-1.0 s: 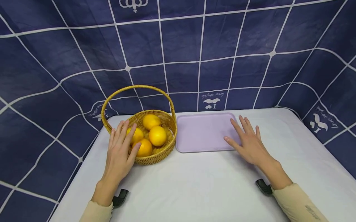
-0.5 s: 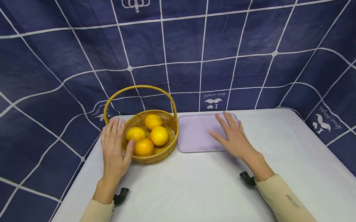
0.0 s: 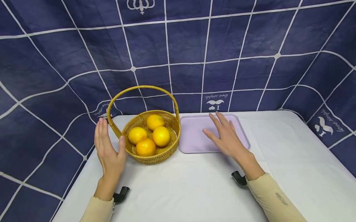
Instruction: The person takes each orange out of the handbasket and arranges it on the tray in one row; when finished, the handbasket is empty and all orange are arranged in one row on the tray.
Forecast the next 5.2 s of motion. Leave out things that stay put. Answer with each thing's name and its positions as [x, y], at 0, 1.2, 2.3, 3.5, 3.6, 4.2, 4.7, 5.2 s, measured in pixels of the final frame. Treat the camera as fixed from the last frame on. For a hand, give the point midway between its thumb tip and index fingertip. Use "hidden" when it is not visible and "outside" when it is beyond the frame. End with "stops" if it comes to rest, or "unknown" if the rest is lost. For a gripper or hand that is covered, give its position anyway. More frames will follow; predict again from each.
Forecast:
yellow-orange round orange: [161, 136] [161, 136] [160, 135] [163, 128] [164, 126] [177, 113] [187, 107] [187, 117]
left hand: [109, 130] [118, 134] stops
right hand: [205, 123] [168, 130] [154, 136] [159, 127] [160, 125] [173, 110] [185, 105] [184, 115]

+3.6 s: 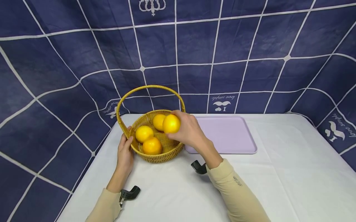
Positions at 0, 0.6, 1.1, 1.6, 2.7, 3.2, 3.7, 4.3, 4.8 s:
yellow-orange round orange: [171, 125] [185, 112] [195, 107] [193, 117] [190, 122] stops
right hand: [167, 124] [180, 110] [192, 105] [191, 116] [194, 104] [188, 97] [174, 104] [161, 121] [150, 137]

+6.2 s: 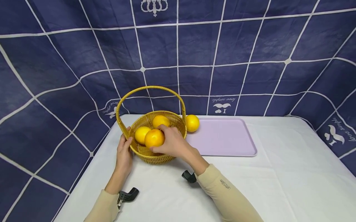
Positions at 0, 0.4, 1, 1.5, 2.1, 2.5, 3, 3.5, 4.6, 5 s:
darker round orange: [155, 139] [166, 135] [191, 117] [204, 118] [207, 123] stops
right hand: [151, 140] [163, 134] [189, 114] [205, 114] [208, 120] [209, 119] [209, 117] [202, 113] [176, 123] [165, 127]

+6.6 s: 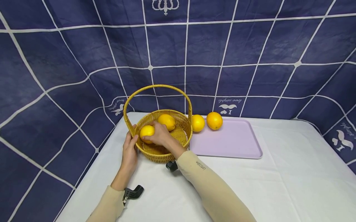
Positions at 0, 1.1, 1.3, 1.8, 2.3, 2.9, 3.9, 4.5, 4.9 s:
yellow-orange plump orange: [148, 134] [163, 135] [168, 134] [191, 127] [217, 113] [232, 115] [230, 124] stops
right hand: [143, 131] [158, 132] [164, 130] [189, 123] [217, 109] [234, 112] [230, 119] [228, 111] [214, 111]

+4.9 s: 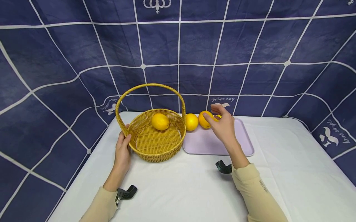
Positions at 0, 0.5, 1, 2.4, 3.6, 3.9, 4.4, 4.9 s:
yellow-orange oval orange: [160, 121] [160, 121] [160, 121] [159, 121] [149, 131] [153, 131] [164, 129] [186, 128]
right hand: [207, 110] [194, 116] [182, 123] [154, 117] [144, 129] [148, 129] [157, 128] [181, 127]

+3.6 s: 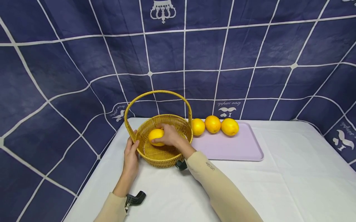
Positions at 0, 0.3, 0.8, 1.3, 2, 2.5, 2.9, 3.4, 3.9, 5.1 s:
yellow-orange oval orange: [157, 137] [161, 136] [171, 134] [193, 133] [225, 127] [248, 123] [250, 126] [248, 129] stops
right hand: [151, 135] [155, 134] [165, 133] [188, 132] [223, 122] [249, 118] [252, 123] [249, 125] [250, 122] [263, 138]

